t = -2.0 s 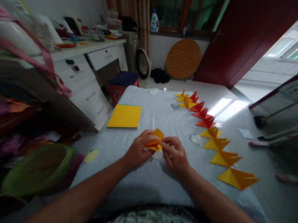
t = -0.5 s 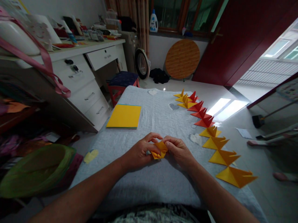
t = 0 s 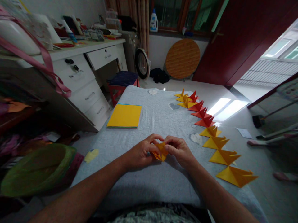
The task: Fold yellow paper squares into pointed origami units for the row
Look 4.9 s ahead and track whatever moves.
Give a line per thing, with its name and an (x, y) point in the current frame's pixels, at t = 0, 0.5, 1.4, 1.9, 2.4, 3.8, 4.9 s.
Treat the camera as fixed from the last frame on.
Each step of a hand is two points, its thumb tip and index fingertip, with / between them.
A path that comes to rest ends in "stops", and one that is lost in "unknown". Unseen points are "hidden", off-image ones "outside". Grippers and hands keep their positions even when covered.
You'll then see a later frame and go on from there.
folded yellow origami paper: (160, 152) (160, 149) (158, 146) (160, 149) (157, 143) (155, 140) (155, 144)
left hand: (161, 161)/(162, 161) (161, 160)/(162, 163) (159, 154)/(163, 154) (161, 158)/(163, 159) (158, 152)/(161, 151) (157, 145)/(159, 146) (159, 145)/(160, 146)
right hand: (164, 146)/(163, 148) (169, 137)/(171, 141) (163, 145)/(163, 148) (165, 144)/(166, 149) (162, 145)/(163, 150) (163, 148)/(163, 144) (163, 148)/(160, 149)

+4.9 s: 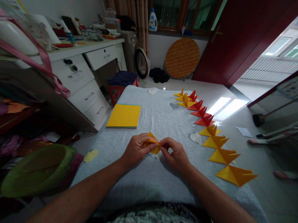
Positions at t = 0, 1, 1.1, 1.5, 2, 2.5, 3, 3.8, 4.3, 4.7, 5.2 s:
folded yellow origami paper: (154, 144) (152, 146) (152, 146) (154, 147) (154, 145) (154, 145) (154, 146) (163, 149) (160, 141) (161, 140) (158, 134)
left hand: (158, 145)/(159, 145) (156, 143)/(154, 131) (156, 142)/(150, 123) (158, 145)/(156, 145) (159, 148)/(156, 148) (159, 150)/(158, 149) (156, 141)/(153, 145) (160, 150)/(164, 143) (159, 144)/(159, 137) (157, 146)/(159, 135) (153, 140)/(157, 140)
right hand: (162, 148)/(159, 148) (160, 147)/(160, 151) (160, 147)/(160, 152) (159, 148)/(161, 153) (161, 146)/(161, 151) (162, 145)/(162, 150) (162, 145)/(163, 150) (157, 148)/(157, 153) (164, 142)/(165, 136) (167, 141)/(167, 134) (169, 140)/(170, 134)

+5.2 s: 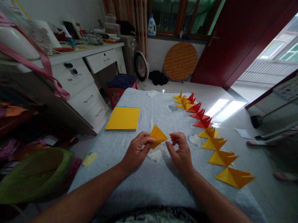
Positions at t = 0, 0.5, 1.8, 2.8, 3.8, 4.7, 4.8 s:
folded yellow origami paper: (157, 136) (158, 137) (156, 140) (155, 138) (154, 138) (156, 144) (156, 144)
left hand: (152, 143)/(157, 142) (152, 145)/(159, 142) (153, 147)/(156, 145) (157, 145)/(159, 142) (158, 148)/(160, 140) (155, 149)/(155, 148) (154, 149)/(153, 148)
right hand: (168, 142)/(169, 137) (168, 141)/(168, 140) (165, 148)/(160, 143) (165, 146)/(161, 142) (166, 146)/(162, 139) (162, 150)/(156, 144) (162, 150)/(155, 145)

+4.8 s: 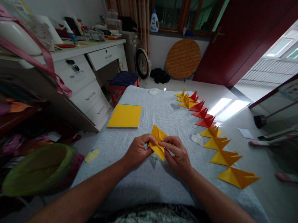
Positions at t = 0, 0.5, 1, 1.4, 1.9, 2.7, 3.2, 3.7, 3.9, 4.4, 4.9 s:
left hand: (156, 148)/(156, 146) (156, 146)/(158, 148) (155, 146)/(154, 148) (155, 145)/(158, 146) (156, 147)/(161, 147) (155, 146)/(155, 147) (154, 146)/(161, 147) stops
right hand: (165, 148)/(157, 144) (164, 147)/(159, 145) (165, 148)/(162, 145) (166, 147)/(163, 144) (165, 147)/(163, 147) (166, 148)/(162, 141) (163, 150)/(156, 145) (168, 147)/(160, 144) (168, 147)/(162, 140) (167, 147)/(161, 147) (168, 146)/(163, 142)

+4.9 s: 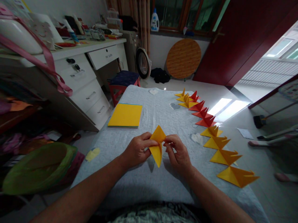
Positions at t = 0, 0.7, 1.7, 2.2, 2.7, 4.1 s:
folded yellow origami paper: (158, 144) (156, 141) (156, 143) (156, 141) (157, 143) (159, 138)
right hand: (168, 145)/(164, 141) (165, 146)/(161, 144) (162, 149)/(158, 148) (163, 148)/(160, 144) (162, 150)/(157, 147) (162, 147)/(163, 148)

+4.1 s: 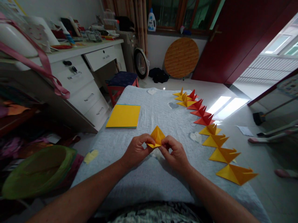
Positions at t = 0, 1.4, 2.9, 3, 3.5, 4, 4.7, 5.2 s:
folded yellow origami paper: (156, 138) (157, 145) (156, 139) (156, 140) (154, 140) (154, 137) (157, 140) (159, 140)
left hand: (157, 146)/(155, 146) (160, 150)/(155, 153) (157, 144)/(158, 141) (156, 144)/(157, 143) (155, 143)/(155, 143) (153, 143)/(151, 134) (153, 143)/(155, 140) (152, 143)/(153, 144)
right hand: (160, 146)/(161, 148) (159, 147)/(159, 150) (166, 143)/(165, 137) (167, 143)/(164, 137) (166, 146)/(160, 141) (167, 145)/(162, 140) (167, 145)/(163, 139) (168, 145)/(165, 137)

